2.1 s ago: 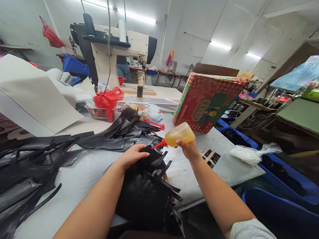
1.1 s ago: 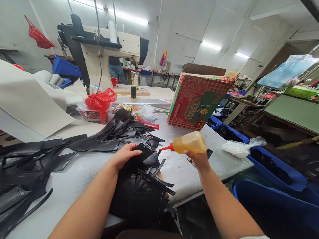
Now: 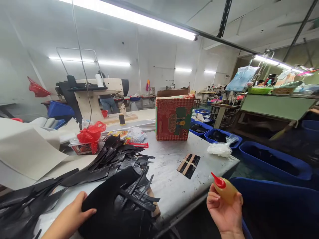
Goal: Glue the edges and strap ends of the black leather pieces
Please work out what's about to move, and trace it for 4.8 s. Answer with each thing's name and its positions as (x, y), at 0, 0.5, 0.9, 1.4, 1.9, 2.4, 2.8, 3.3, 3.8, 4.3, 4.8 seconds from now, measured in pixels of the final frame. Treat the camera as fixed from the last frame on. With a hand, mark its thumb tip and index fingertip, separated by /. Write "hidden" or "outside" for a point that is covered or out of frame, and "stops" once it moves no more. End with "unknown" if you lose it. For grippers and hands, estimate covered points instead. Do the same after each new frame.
glue bottle with red nozzle: (226, 191) (242, 197) (248, 195) (212, 181) (202, 185) (192, 190) (191, 192) (194, 194) (200, 196) (174, 159) (157, 150)
black leather piece with straps: (116, 206) (149, 167) (164, 150) stops
black leather piece with straps: hidden (125, 185) (125, 185) (118, 195) (120, 192) (121, 194) (120, 194) (122, 191) (121, 192) (132, 211) (133, 212)
right hand: (237, 192)/(219, 182) (253, 197)/(232, 187) (256, 194)/(237, 185) (221, 181)/(205, 174) (211, 189)/(200, 177) (187, 199)/(188, 184) (185, 202)/(186, 185) (191, 204)/(188, 191) (201, 204)/(196, 186) (176, 161)/(172, 158) (154, 155)/(155, 149)

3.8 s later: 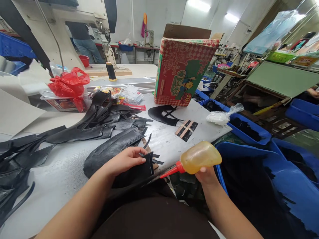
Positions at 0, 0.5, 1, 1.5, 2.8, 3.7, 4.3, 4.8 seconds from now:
glue bottle with red nozzle: (199, 158) (176, 123) (156, 113) (153, 113) (180, 123) (223, 145) (228, 148) (215, 141)
black leather piece with straps: (115, 153) (127, 166) (129, 167) (129, 168) (125, 165) (103, 137) (155, 116) (155, 116)
black leather piece with straps: hidden hidden hidden hidden hidden hidden (129, 136) (115, 148)
left hand: (149, 163)/(150, 159) (131, 140)/(125, 134) (130, 138)/(130, 135) (131, 138)/(131, 135) (128, 135)/(126, 131) (92, 107)/(94, 106) (140, 102)/(136, 102) (132, 174)/(143, 162)
right hand: (201, 165)/(195, 149) (180, 125)/(172, 122) (153, 118)/(153, 111) (150, 118)/(151, 110) (186, 124)/(177, 121) (235, 148)/(215, 138) (238, 151)/(221, 142) (225, 144)/(209, 137)

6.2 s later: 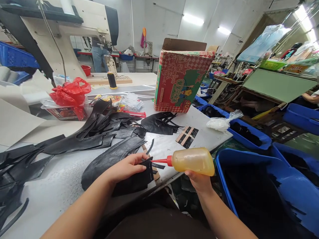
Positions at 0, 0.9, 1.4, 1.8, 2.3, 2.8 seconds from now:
glue bottle with red nozzle: (192, 161) (202, 150) (167, 125) (157, 119) (156, 120) (162, 126)
black leather piece with straps: (114, 165) (118, 170) (127, 172) (126, 168) stops
left hand: (148, 170)/(150, 165) (139, 160)/(142, 156) (131, 147)/(129, 141) (130, 144)/(132, 141) stops
right hand: (185, 171)/(185, 155) (212, 151)/(197, 146) (168, 129)/(164, 124) (154, 125)/(154, 117) (153, 127)/(156, 117) (159, 134)/(161, 121)

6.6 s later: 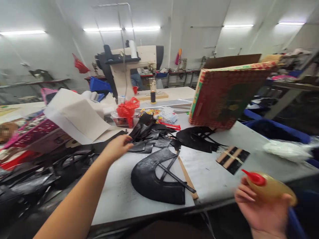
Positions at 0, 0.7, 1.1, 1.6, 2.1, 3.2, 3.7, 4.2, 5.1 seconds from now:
glue bottle with red nozzle: (270, 189) (257, 183) (239, 186) (239, 187) (240, 189) (247, 190) (213, 140) (190, 135) (200, 143)
black leather piece with straps: (152, 179) (152, 168) (155, 168) (156, 169) (155, 169) (159, 170) (162, 184) stops
left hand: (134, 148)/(133, 143) (180, 183)/(183, 183) (183, 182)/(186, 181) (184, 182)/(187, 182) (184, 182)/(187, 183) (184, 180)/(187, 178) (166, 160)/(163, 151) (167, 154)/(167, 153) (168, 153)/(167, 151)
right hand: (292, 198)/(254, 179) (267, 191)/(248, 175) (231, 198)/(231, 181) (232, 198)/(226, 180) (234, 202)/(236, 177) (254, 202)/(238, 180) (213, 144)/(206, 136) (188, 143)/(189, 131) (196, 152)/(199, 138)

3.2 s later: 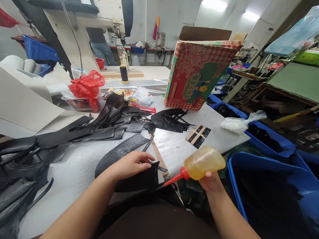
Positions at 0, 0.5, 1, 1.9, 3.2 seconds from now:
glue bottle with red nozzle: (203, 163) (179, 121) (158, 117) (167, 126) (234, 137)
black leather piece with straps: (125, 159) (132, 171) (130, 170) (129, 171) (128, 172)
left hand: (151, 165)/(155, 161) (136, 147)/(133, 137) (135, 140)/(137, 139) (137, 139)/(136, 137) (112, 170)/(106, 153)
right hand: (207, 171)/(197, 155) (179, 126)/(174, 118) (156, 127)/(159, 114) (164, 135)/(168, 121) (211, 136)/(204, 132)

